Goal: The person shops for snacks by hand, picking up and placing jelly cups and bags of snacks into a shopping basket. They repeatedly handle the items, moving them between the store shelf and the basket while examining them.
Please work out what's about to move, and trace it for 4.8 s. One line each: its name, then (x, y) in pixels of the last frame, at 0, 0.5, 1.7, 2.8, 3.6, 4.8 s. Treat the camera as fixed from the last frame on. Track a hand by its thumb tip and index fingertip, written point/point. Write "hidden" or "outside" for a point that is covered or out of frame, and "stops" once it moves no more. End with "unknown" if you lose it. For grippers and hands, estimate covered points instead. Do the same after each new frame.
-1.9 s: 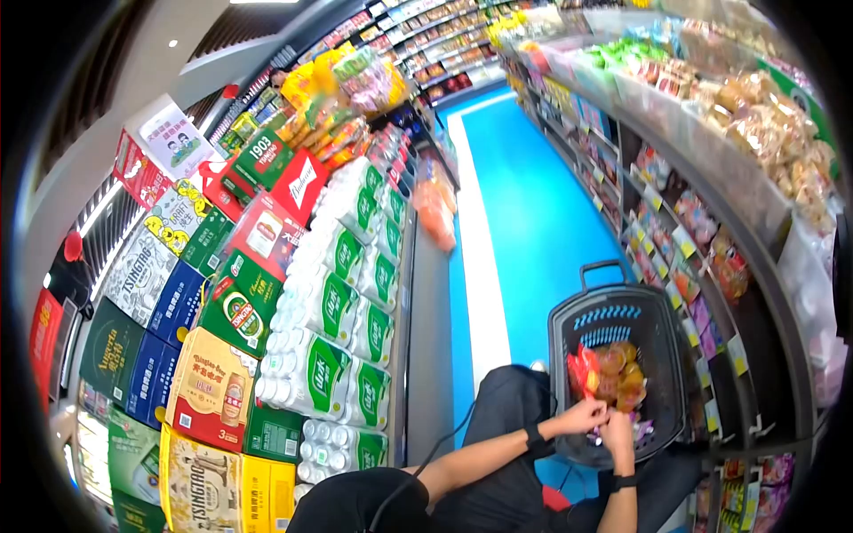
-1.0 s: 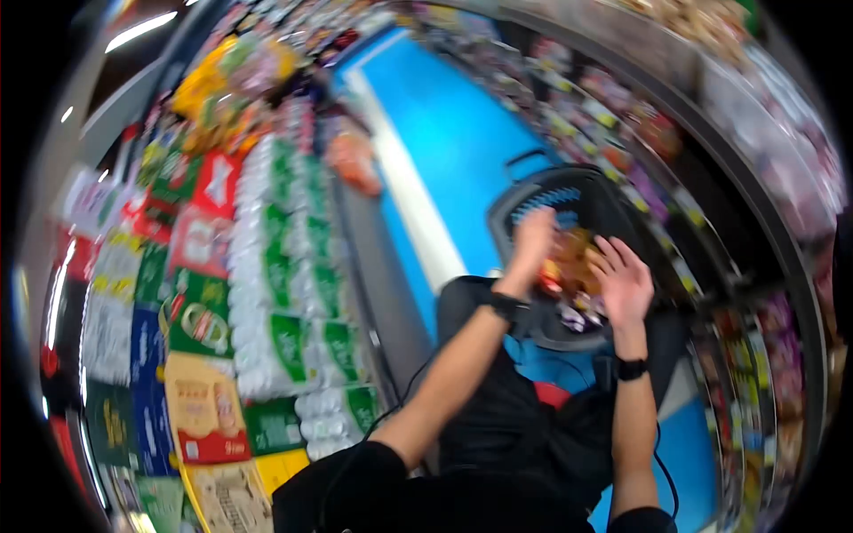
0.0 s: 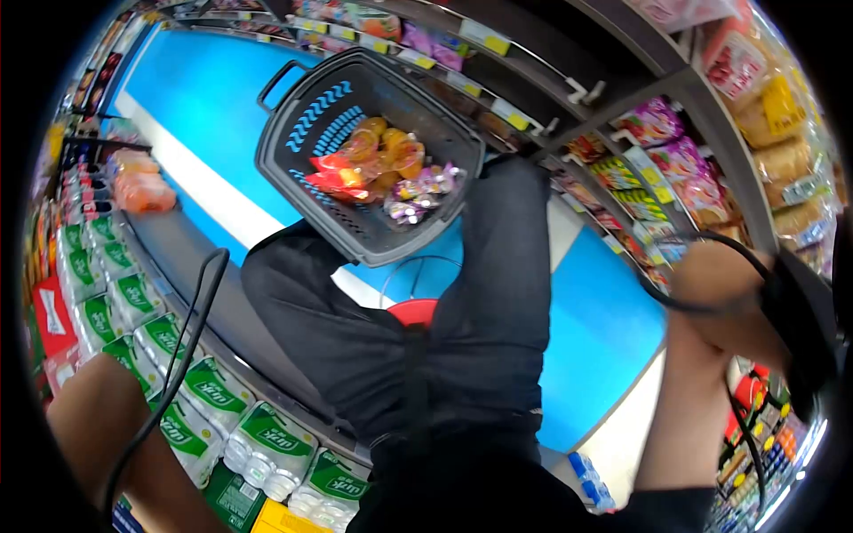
left hand: (435, 410)/(411, 319) (350, 383)/(351, 346) unknown

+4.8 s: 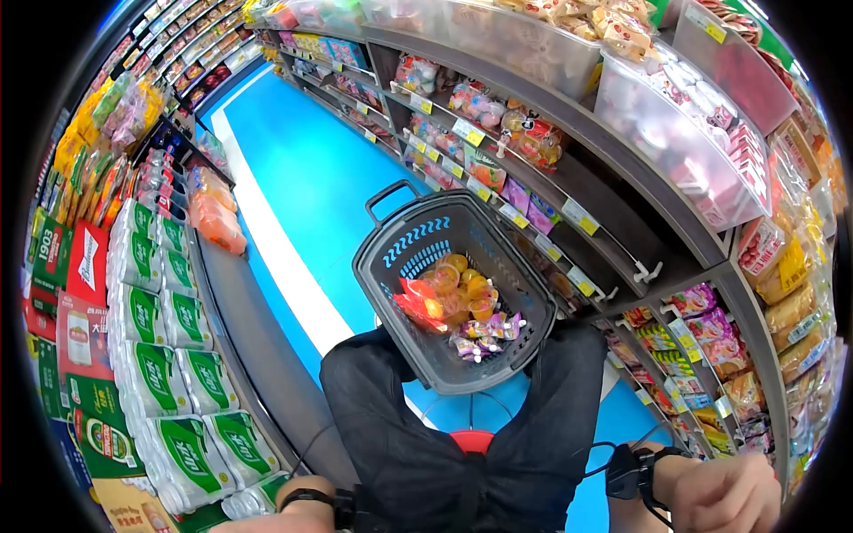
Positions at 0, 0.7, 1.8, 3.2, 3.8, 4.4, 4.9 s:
orange jelly cup pair: hidden hidden (488, 288) (512, 285) (539, 285) (586, 247) (597, 188)

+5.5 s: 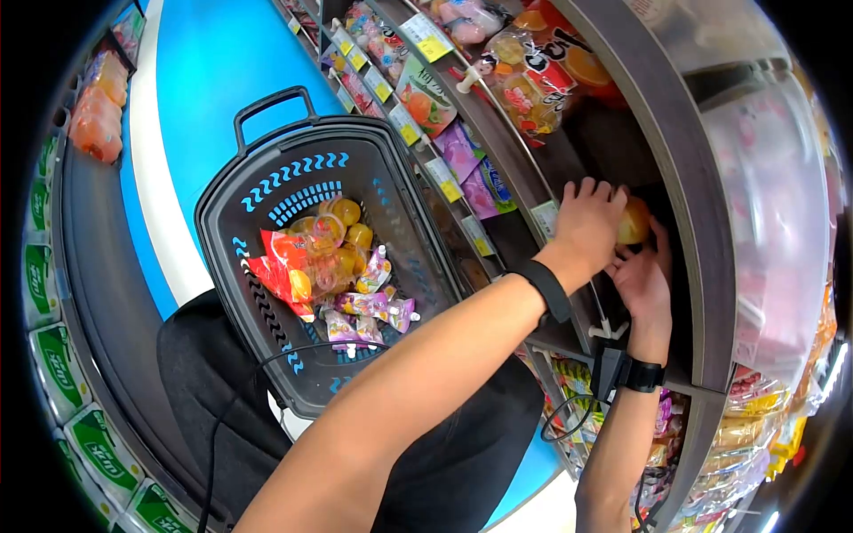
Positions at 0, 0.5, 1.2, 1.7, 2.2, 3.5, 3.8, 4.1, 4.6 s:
orange jelly cup pair: (630, 221) (621, 165) (610, 158) stops
orange jelly cup pair: hidden hidden hidden hidden hidden (290, 169) (265, 165) (267, 166) (271, 172)
left hand: (607, 249)/(617, 183) (600, 195)/(592, 139) (505, 217)/(500, 207) (283, 272)/(275, 250) (262, 181)/(264, 185) (294, 198)/(288, 148) (284, 169)/(266, 163) (285, 171)/(268, 165) (286, 178)/(266, 171)
right hand: (652, 219)/(627, 212) (639, 160)/(630, 168) (634, 189)/(618, 190) (355, 271)/(356, 274) (338, 246)/(344, 238) (349, 170)/(325, 185) (352, 233)/(358, 229) (348, 240)/(351, 232) (352, 234)/(360, 240)

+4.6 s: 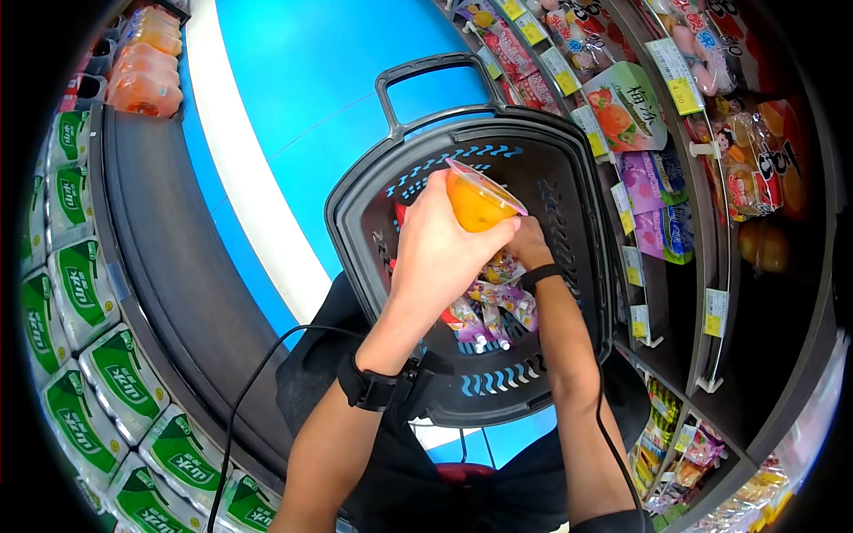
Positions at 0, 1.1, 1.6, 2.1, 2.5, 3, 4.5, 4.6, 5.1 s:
orange jelly cup pair: (480, 199) (578, 322) (611, 317) (612, 325) (681, 356) (766, 337) (759, 287) (759, 288) (762, 277)
left hand: (512, 220)/(465, 190) (589, 329)/(592, 292) (617, 326)/(623, 279) (615, 367)/(634, 296) (635, 361)/(642, 282) (617, 346)/(615, 319) (608, 345)/(608, 322) stops
right hand: (498, 227)/(503, 231) (575, 361)/(588, 360) (663, 317)/(627, 296) (658, 327)/(606, 290) (717, 381)/(680, 317) (785, 352)/(767, 324) (780, 302)/(762, 290) (781, 303)/(766, 290) (781, 292)/(766, 280)

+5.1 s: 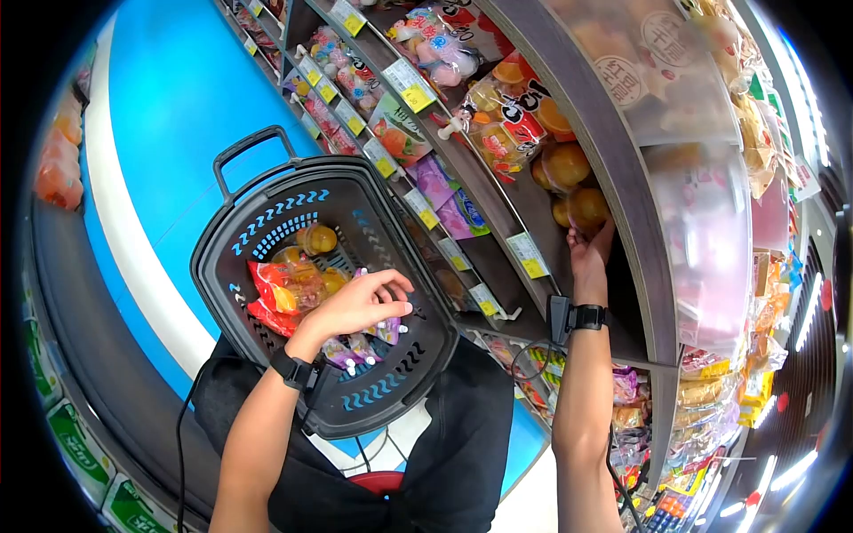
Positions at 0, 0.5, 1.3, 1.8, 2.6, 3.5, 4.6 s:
orange jelly cup pair: hidden hidden hidden hidden (330, 305) (417, 308) (608, 271)
left hand: (408, 310)/(409, 294) (394, 291)/(392, 285) (306, 231)/(313, 233) (314, 236)/(317, 235) (300, 230)/(304, 229) (421, 350)/(416, 272) (413, 327)/(411, 309)
right hand: (608, 212)/(592, 212) (603, 243)/(607, 234) (322, 307)/(327, 269) (322, 318)/(324, 282) (326, 316)/(350, 279) (453, 303)/(414, 291) (638, 274)/(603, 263)

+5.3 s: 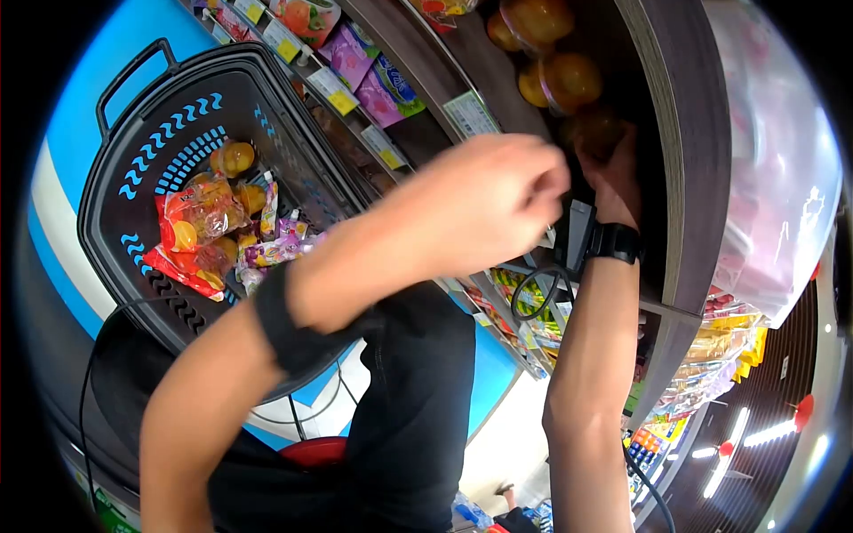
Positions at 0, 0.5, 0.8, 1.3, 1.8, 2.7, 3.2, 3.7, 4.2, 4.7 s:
orange jelly cup pair: (232, 159) (232, 159) (232, 159) (232, 159) (232, 159) (237, 159) (240, 152) (496, 188) (607, 174) (606, 152)
left hand: (536, 192)/(537, 186) (623, 153)/(637, 125) (610, 140)/(599, 128) (616, 150)/(605, 134) (394, 205)/(396, 211) (256, 157)/(212, 144) (255, 157)/(216, 134) (530, 239)/(449, 137) (609, 180)/(575, 150) (584, 171)/(585, 171)
right hand: (627, 126)/(611, 127) (629, 122)/(617, 119) (621, 110)/(614, 106) (618, 111)/(615, 103) (566, 215)/(541, 203) (274, 250)/(279, 239) (283, 225)/(289, 220) (564, 216)/(507, 170) (626, 176)/(589, 148) (588, 145)/(598, 129)

